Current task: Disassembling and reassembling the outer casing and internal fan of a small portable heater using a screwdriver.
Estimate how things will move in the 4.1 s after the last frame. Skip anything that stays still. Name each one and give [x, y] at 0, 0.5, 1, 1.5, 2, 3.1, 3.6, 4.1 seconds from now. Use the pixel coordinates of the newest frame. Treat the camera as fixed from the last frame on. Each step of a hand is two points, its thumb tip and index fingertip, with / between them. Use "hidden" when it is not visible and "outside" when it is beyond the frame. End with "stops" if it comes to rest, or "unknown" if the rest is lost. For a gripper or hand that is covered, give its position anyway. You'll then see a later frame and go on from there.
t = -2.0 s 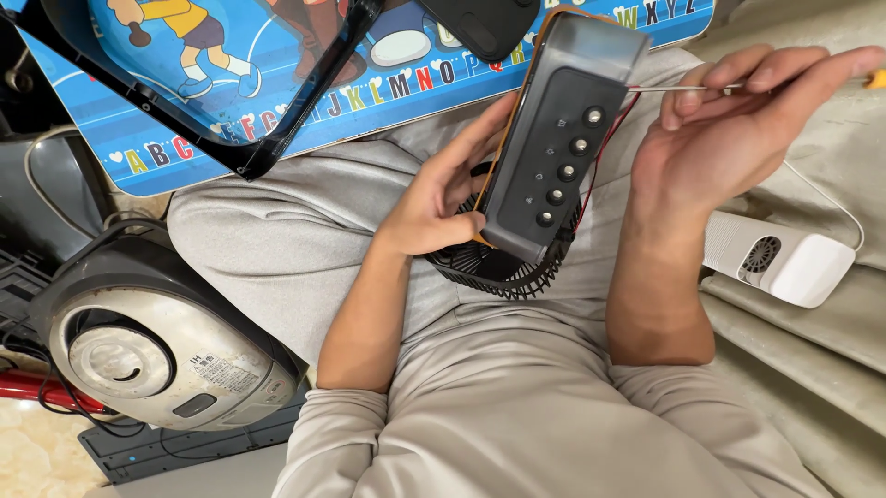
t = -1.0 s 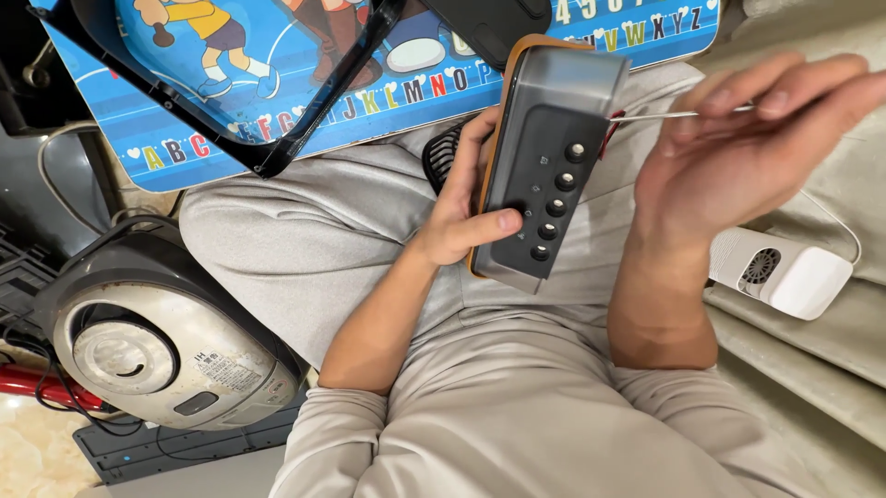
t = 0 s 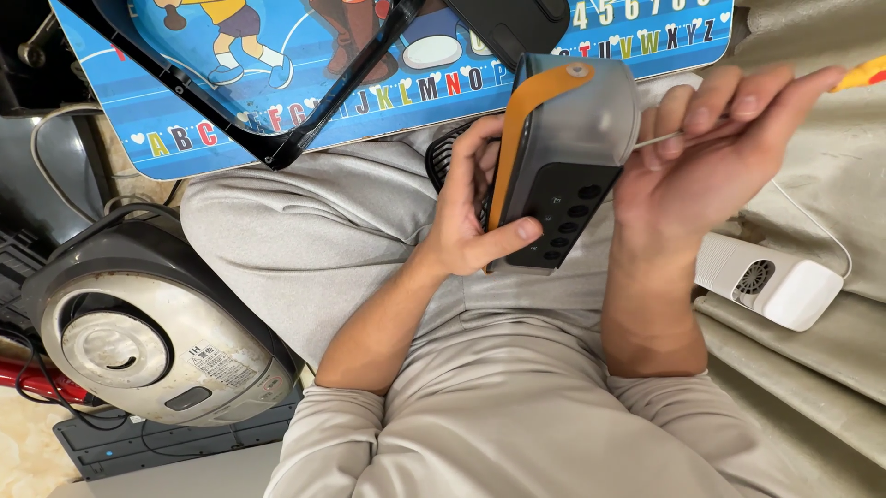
gray portable heater body with button panel and fan grille: [561, 163] [533, 159] [519, 157] [500, 152] [523, 188] [576, 167] [571, 167] [577, 159]
long screwdriver with yellow and red handle: [782, 105] [769, 122] [747, 117] [727, 207] [610, 203] [643, 191] [638, 180] [645, 174]
left hand: [535, 230]/[509, 123] [496, 193]/[484, 107] [476, 195]/[469, 111] [443, 165]/[442, 107] [459, 168]/[461, 120] [522, 206]/[516, 115] [513, 199]/[510, 113] [533, 214]/[511, 117]
right hand: [836, 97]/[744, 125] [758, 129]/[673, 147] [735, 125]/[652, 151] [859, 248]/[761, 199] [560, 201]/[595, 173] [622, 148]/[614, 153] [615, 143]/[613, 153] [628, 135]/[619, 131]

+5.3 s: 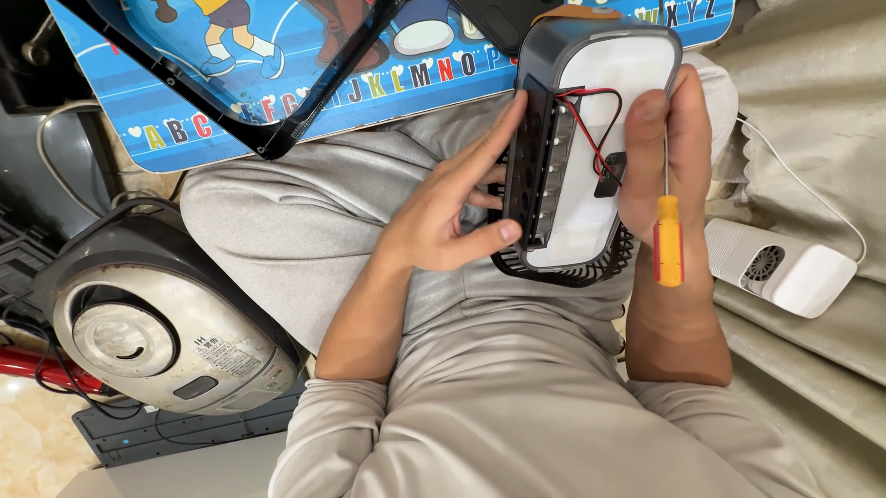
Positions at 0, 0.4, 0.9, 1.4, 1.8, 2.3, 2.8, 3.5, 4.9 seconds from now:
gray portable heater body with button panel and fan grille: [584, 145] [584, 144] [578, 143] [558, 152] [556, 155] [557, 154] [534, 158] [532, 153] [592, 125]
long screwdriver with yellow and red handle: [667, 159] [663, 155] [657, 165] [630, 179] [630, 173] [631, 174] [608, 179] [605, 173] [668, 154]
left hand: [516, 231]/[517, 106] [522, 238]/[517, 97] [512, 240]/[510, 97] [501, 174]/[485, 106] [493, 172]/[489, 112] [492, 173]/[487, 109] [486, 154]/[465, 102] [478, 143]/[474, 106] [541, 185]/[526, 115]
right hand: [649, 102]/[625, 90] [648, 96]/[631, 105] [634, 108]/[628, 110] [602, 128]/[612, 152] [601, 130]/[618, 151] [602, 132]/[616, 153] [571, 152]/[593, 152] [565, 143]/[590, 146] [666, 86]/[635, 88]

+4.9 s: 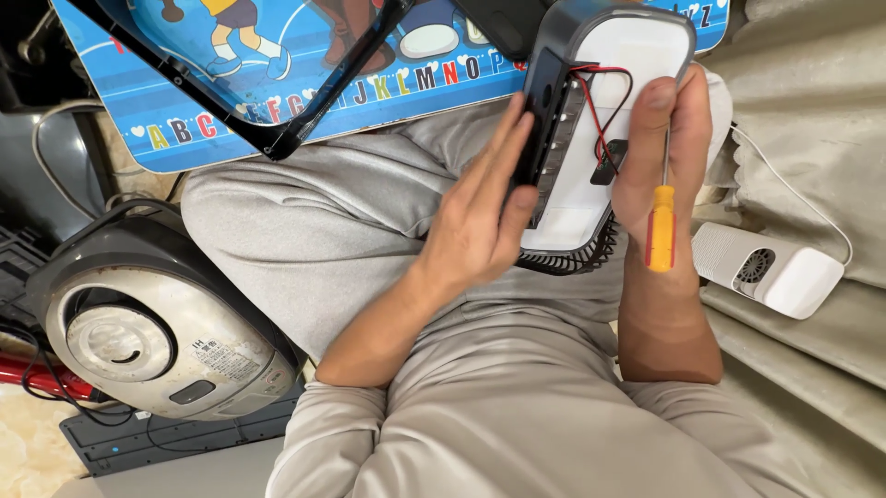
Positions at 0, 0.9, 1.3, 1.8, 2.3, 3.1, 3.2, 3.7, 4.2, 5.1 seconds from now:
gray portable heater body with button panel and fan grille: [592, 127] [606, 122] [544, 143] [523, 146] [514, 155] [553, 146] [552, 147] [571, 142] [602, 146] [695, 141]
long screwdriver with yellow and red handle: [667, 155] [680, 154] [610, 178] [594, 173] [584, 188] [615, 179] [612, 184] [634, 175] [663, 217] [734, 228]
left hand: [543, 186]/[527, 117] [511, 180]/[513, 135] [477, 162]/[480, 104] [450, 149]/[469, 121] [446, 151]/[457, 96] [487, 166]/[492, 104] [484, 164]/[492, 106] [509, 174]/[512, 109] [557, 203]/[543, 145] [633, 218]/[622, 158]
right hand: [664, 88]/[634, 91] [674, 88]/[646, 97] [581, 136]/[598, 158] [551, 143]/[590, 166] [536, 162]/[577, 175] [589, 136]/[602, 152] [589, 140]/[601, 156] [622, 116]/[607, 134] [674, 142]/[650, 98] [780, 158]/[735, 106]

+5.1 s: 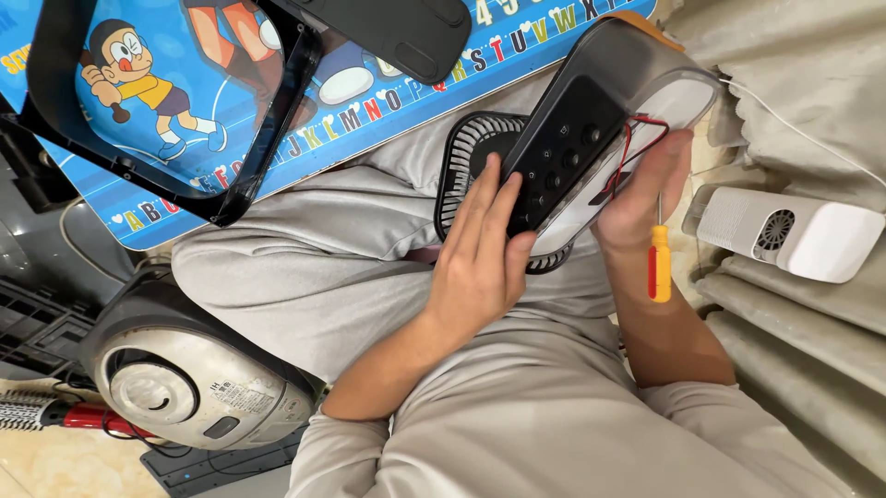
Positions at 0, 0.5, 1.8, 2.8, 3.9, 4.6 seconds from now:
gray portable heater body with button panel and fan grille: [592, 141] [592, 137] [580, 123] [571, 109] [561, 111] [566, 103]
long screwdriver with yellow and red handle: [660, 221] [658, 219] [715, 231] [677, 338] [676, 319] [603, 350]
left hand: [537, 230]/[521, 171] [525, 226]/[511, 178] [533, 212]/[503, 180] [538, 215]/[502, 159] [492, 209]/[451, 147] [523, 208]/[496, 128]
right hand: [684, 144]/[643, 94] [674, 143]/[630, 122] [769, 188]/[748, 160] [610, 309]/[609, 308] [601, 252]/[591, 291] [541, 282]/[539, 291]

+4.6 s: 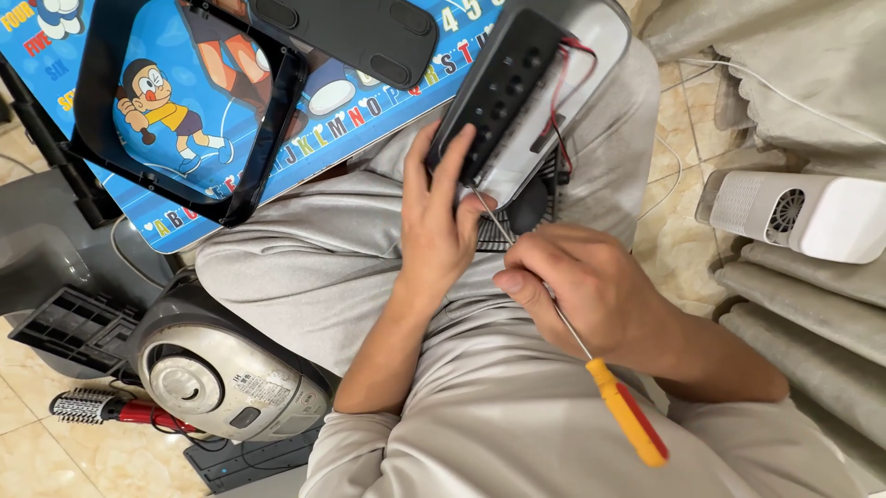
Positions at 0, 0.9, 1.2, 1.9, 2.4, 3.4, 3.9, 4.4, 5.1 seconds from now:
gray portable heater body with button panel and fan grille: [532, 97] [567, 121] [573, 126] [575, 135] [575, 129] [578, 144] [581, 139] [576, 139] [561, 139]
long screwdriver with yellow and red handle: [570, 329] [588, 270] [579, 269] [568, 257] [563, 256] [604, 324] hidden hidden hidden
left hand: [502, 200]/[469, 127] [550, 211]/[512, 146] [547, 213]/[517, 154] [536, 217]/[521, 164] [529, 209]/[511, 164] [529, 233]/[527, 182] [532, 222]/[544, 184] [524, 213]/[537, 181] [526, 209]/[507, 152]
right hand: [505, 265]/[511, 276] [601, 284]/[566, 275] [589, 280]/[560, 279] [536, 218]/[541, 259] [524, 199]/[552, 259] [524, 216]/[538, 260] [528, 205]/[533, 261] [522, 206]/[539, 262] [575, 229]/[634, 248]

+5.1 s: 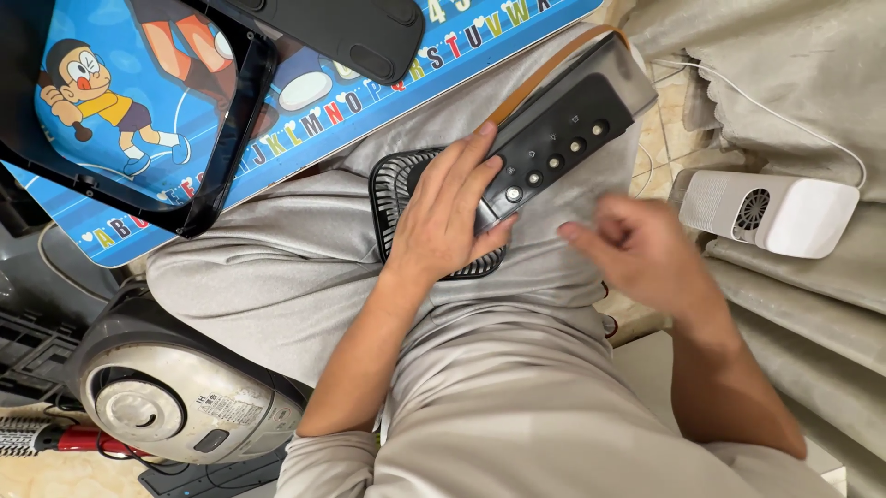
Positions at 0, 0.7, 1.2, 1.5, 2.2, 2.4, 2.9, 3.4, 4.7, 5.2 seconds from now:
gray portable heater body with button panel and fan grille: [556, 136] [532, 141] [526, 146] [535, 152] [610, 192] [622, 200] [618, 197] [615, 194] [646, 221] [634, 215]
long screwdriver with yellow and red handle: hidden [652, 87] [643, 78] [656, 56] [835, 109] [865, 121] [867, 120] [884, 116] [792, 228] [786, 218]
left hand: [520, 209]/[500, 149] [470, 198]/[460, 145] [464, 182]/[461, 154] [463, 180]/[464, 151] [514, 243]/[509, 197] [525, 252]/[524, 198] [514, 242]/[518, 182] [514, 231]/[520, 170] [618, 259]/[652, 193] [609, 250]/[627, 185]
right hand: [568, 228]/[627, 247] [563, 173]/[647, 121] [573, 133]/[621, 96] [579, 116]/[640, 101] [697, 182]/[778, 145] [716, 192]/[798, 153] [723, 208]/[801, 159] [717, 198]/[813, 165] [640, 249]/[789, 234] [629, 245]/[781, 241]

